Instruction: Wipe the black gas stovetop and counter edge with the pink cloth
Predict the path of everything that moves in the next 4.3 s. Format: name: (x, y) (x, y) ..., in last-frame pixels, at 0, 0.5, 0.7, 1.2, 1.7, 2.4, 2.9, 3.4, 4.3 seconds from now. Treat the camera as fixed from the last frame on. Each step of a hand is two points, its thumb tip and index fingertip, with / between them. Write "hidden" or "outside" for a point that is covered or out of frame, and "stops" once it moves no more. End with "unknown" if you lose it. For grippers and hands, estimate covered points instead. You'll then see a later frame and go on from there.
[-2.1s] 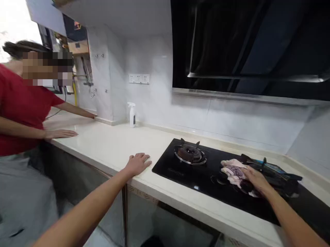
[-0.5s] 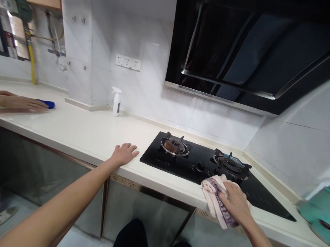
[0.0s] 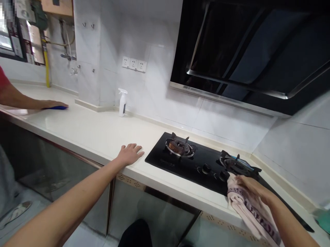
pink cloth with purple band: (229, 193) (231, 186) (235, 176) (227, 174) (222, 172) (215, 171) (212, 169) (199, 169) (171, 167)

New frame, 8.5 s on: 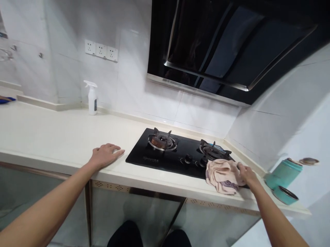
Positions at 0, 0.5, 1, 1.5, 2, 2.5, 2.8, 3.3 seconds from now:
pink cloth with purple band: hidden (220, 174) (187, 182) (141, 163) (145, 163) (137, 167) (138, 168) (127, 164)
left hand: (124, 149)/(120, 150) (125, 152)/(121, 149) (125, 154)/(121, 150) (118, 146)/(118, 145) (157, 162)/(156, 155) (139, 171)/(143, 166) (135, 171)/(140, 167) (129, 168)/(128, 157)

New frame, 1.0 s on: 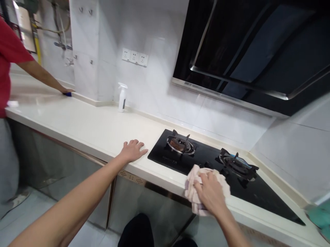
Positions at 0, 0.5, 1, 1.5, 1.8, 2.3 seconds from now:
pink cloth with purple band: (205, 188) (162, 160) (164, 161) (157, 163) (158, 164) (149, 159)
left hand: (147, 149)/(143, 146) (142, 141)/(142, 140) (176, 162)/(175, 155) (159, 167)/(163, 163) (156, 167)/(160, 164) (150, 163)/(150, 153)
right hand: (197, 179)/(198, 177) (158, 160)/(157, 148) (193, 172)/(190, 166) (190, 173)/(188, 167) (190, 174)/(186, 166) (187, 176)/(185, 168)

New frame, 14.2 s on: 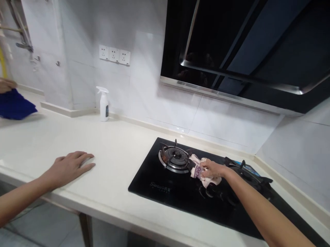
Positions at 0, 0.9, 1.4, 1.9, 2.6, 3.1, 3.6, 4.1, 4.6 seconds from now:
pink cloth with purple band: (204, 172) (195, 179) (177, 190) (114, 202) outside (183, 215) (153, 224) (242, 243) (127, 205)
right hand: (203, 177)/(203, 174) (196, 182)/(196, 183) (174, 190)/(175, 187) (100, 225)/(110, 203) outside (179, 226)/(185, 217) (150, 239)/(160, 222) outside/(247, 246) (115, 213)/(128, 197)

